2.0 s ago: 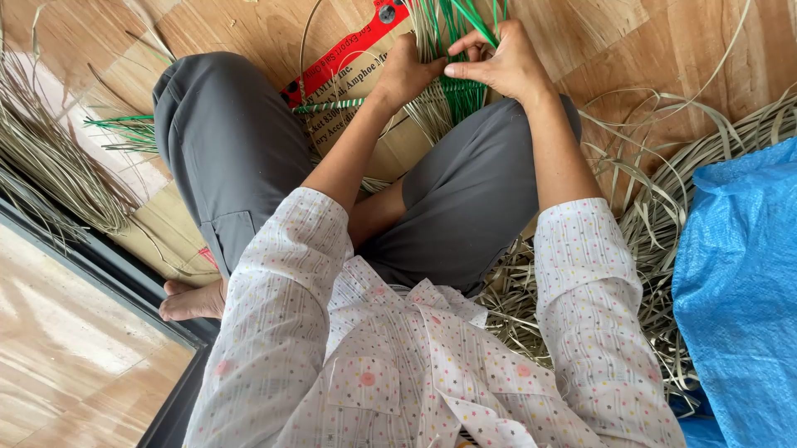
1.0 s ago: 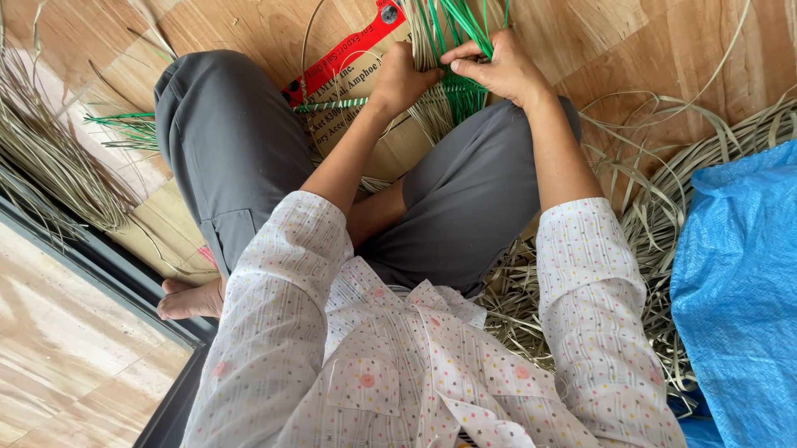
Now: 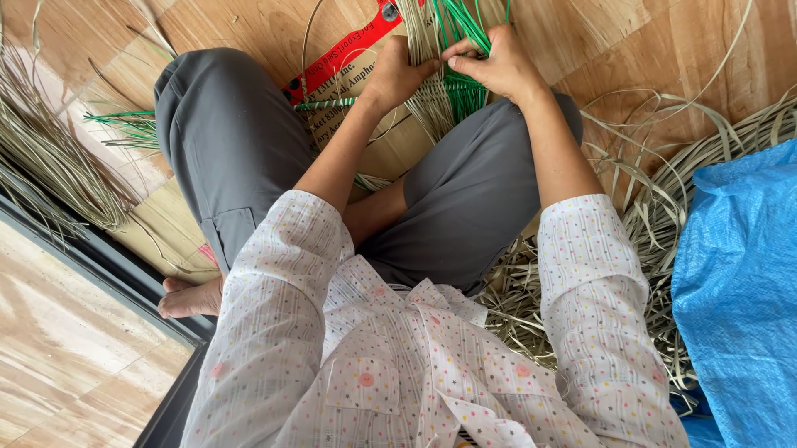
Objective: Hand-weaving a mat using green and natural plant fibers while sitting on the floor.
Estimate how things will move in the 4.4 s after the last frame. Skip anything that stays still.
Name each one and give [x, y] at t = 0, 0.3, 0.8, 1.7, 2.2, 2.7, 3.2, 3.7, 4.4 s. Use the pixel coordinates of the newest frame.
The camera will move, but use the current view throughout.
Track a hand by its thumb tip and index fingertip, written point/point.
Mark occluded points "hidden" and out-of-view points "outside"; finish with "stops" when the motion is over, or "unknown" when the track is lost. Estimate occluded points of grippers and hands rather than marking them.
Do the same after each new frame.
left hand: [441, 64]/[418, 67] [445, 64]/[435, 66] [432, 64]/[420, 64] [432, 67]/[419, 67] [435, 65]/[428, 65] [427, 63]/[404, 65] [432, 72]/[416, 69] [434, 74]/[422, 49] [424, 58]/[398, 68]
right hand: [451, 58]/[446, 61] [440, 64]/[445, 59] [444, 63]/[443, 63] [442, 62]/[440, 57] [432, 67]/[437, 56] [438, 56]/[437, 57] [439, 65]/[431, 62] [437, 61]/[459, 71] [434, 65]/[429, 62]

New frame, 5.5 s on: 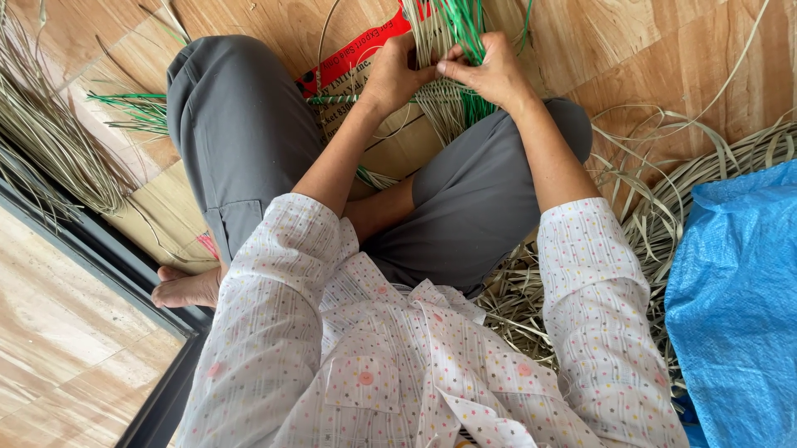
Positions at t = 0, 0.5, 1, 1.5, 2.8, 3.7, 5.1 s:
left hand: [444, 72]/[431, 62] [426, 71]/[417, 69] [432, 68]/[428, 63] [433, 78]/[429, 60] [426, 61]/[412, 64] [419, 77]/[423, 59] [423, 61]/[414, 62]
right hand: [439, 63]/[448, 65] [443, 74]/[439, 71] [439, 70]/[452, 74] [445, 58]/[448, 60] [441, 78]/[434, 79] [440, 63]/[438, 65] [424, 66]/[432, 79]

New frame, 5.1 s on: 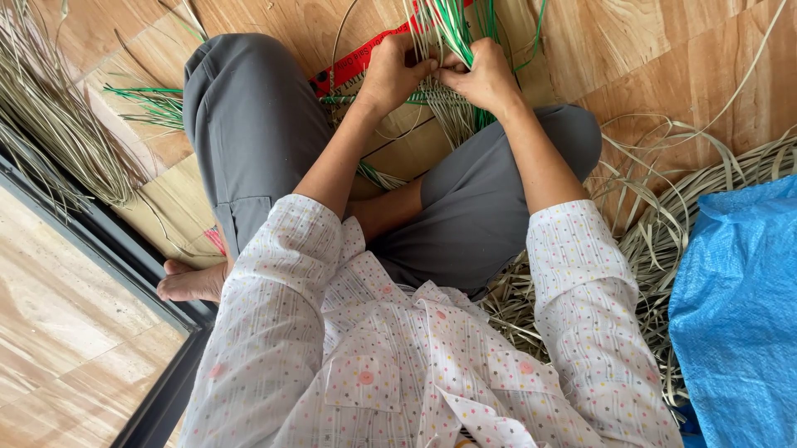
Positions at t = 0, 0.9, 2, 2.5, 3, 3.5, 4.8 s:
partly woven mat of green and beige fibers: [457, 100] [456, 98] [454, 98] [453, 97] [451, 97] [457, 104] [490, 127]
left hand: [435, 65]/[426, 65] [431, 72]/[419, 73] [426, 76]/[431, 70] [420, 68]/[407, 70] [421, 74]/[418, 75] [437, 53]/[427, 55] [490, 133]/[541, 94]
right hand: [435, 70]/[443, 82] [427, 85]/[438, 85] [428, 84]/[456, 84] [430, 85]/[442, 88] [428, 84]/[453, 83] [487, 91]/[484, 102] [650, 317]/[632, 332]

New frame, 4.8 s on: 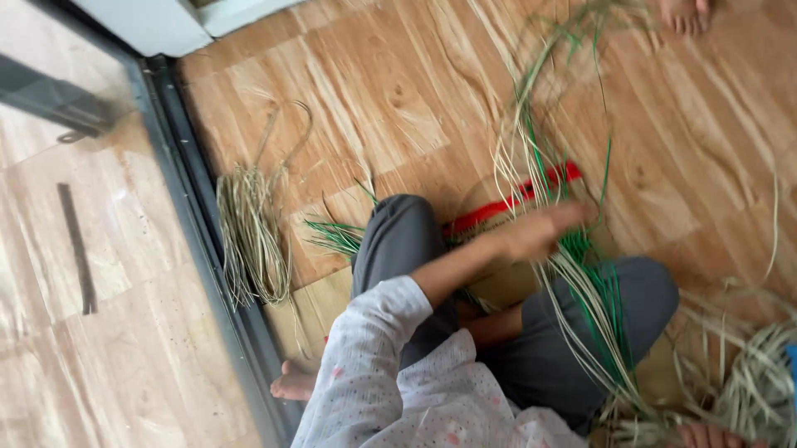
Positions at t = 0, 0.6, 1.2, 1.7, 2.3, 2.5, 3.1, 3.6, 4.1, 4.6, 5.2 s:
partly woven mat of green and beige fibers: [560, 243] [548, 250] [549, 241] [543, 235] stops
left hand: [563, 244]/[599, 214] [560, 266]/[587, 252] [546, 283]/[572, 267] [540, 365]/[568, 359] [524, 263]/[540, 251] [535, 270]/[540, 258] [508, 237]/[539, 209] [524, 238]/[537, 224] [536, 254]/[532, 250] [507, 279]/[521, 272] [554, 261]/[569, 256]
right hand: [750, 425]/[737, 445] [649, 445]/outside [700, 348]/[710, 339] [532, 251]/[538, 244] [542, 264]/[541, 269] [540, 227]/[538, 226] [537, 239]/[536, 246] [541, 256]/[549, 261] [579, 225]/[578, 217] [561, 251]/[562, 257] [565, 280]/[561, 275]

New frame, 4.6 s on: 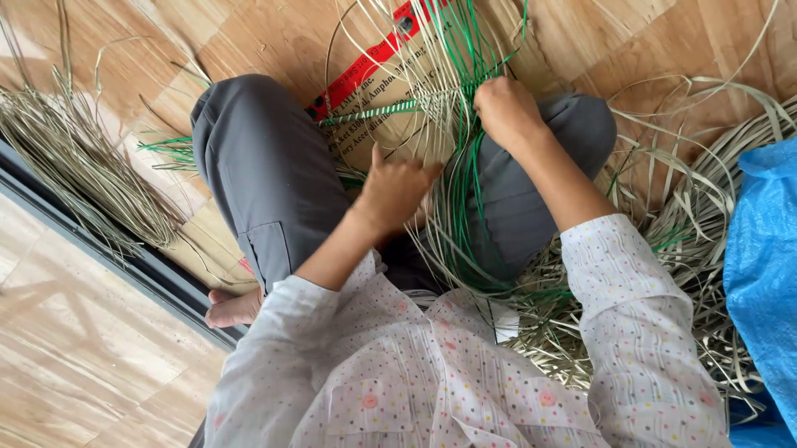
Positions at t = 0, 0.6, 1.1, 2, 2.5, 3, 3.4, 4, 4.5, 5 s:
partly woven mat of green and beige fibers: [462, 97] [462, 94] [458, 93] [463, 95] [459, 96] [458, 93] [460, 94] [464, 94] [450, 93] [440, 114]
left hand: [418, 181]/[436, 166] [483, 131]/[502, 119] [429, 169]/[466, 142] [498, 65]/[504, 51] [471, 32]/[476, 25] [505, 84]/[523, 66] [499, 72]/[499, 68] [366, 129]/[363, 89] [416, 206]/[428, 197] [383, 272]/[430, 230]
right hand: [496, 108]/[496, 120] [476, 183]/[471, 178] [503, 79]/[507, 84] [507, 74]/[520, 78] [511, 72]/[515, 70] [517, 70]/[521, 74] [508, 76]/[517, 68] [511, 66]/[513, 79] [510, 63]/[522, 56] [507, 87]/[505, 91]

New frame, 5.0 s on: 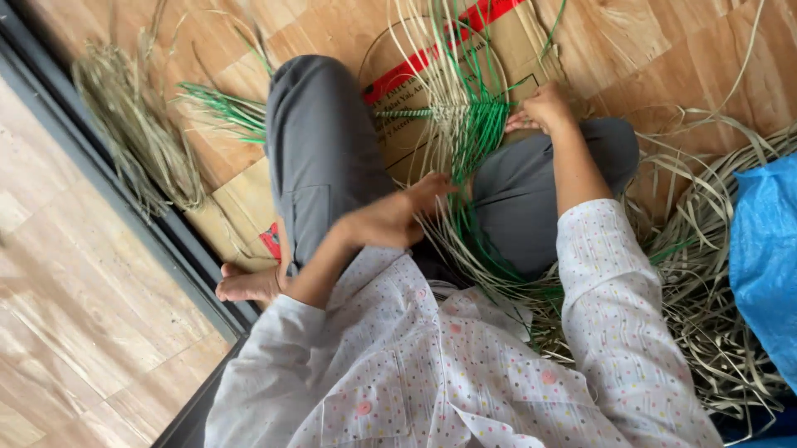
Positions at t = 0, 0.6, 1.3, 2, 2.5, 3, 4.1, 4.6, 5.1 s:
partly woven mat of green and beige fibers: [468, 112] [469, 122] [463, 122] [461, 123] [470, 119] [467, 121] [469, 121] [483, 132] [464, 113]
single long green fiber strand: hidden hidden [503, 217] [503, 217] [523, 178] hidden [422, 180] [707, 25] [625, 79]
left hand: [410, 231]/[457, 193] [494, 111]/[508, 102] [491, 105]/[498, 112] stops
right hand: [521, 108]/[518, 113] [525, 108]/[536, 110] [511, 110]/[514, 117] [524, 91]/[527, 87] [506, 112]/[507, 106] [512, 113]/[512, 109] [510, 114]/[512, 112] [520, 101]/[511, 100] [510, 100]/[517, 105]

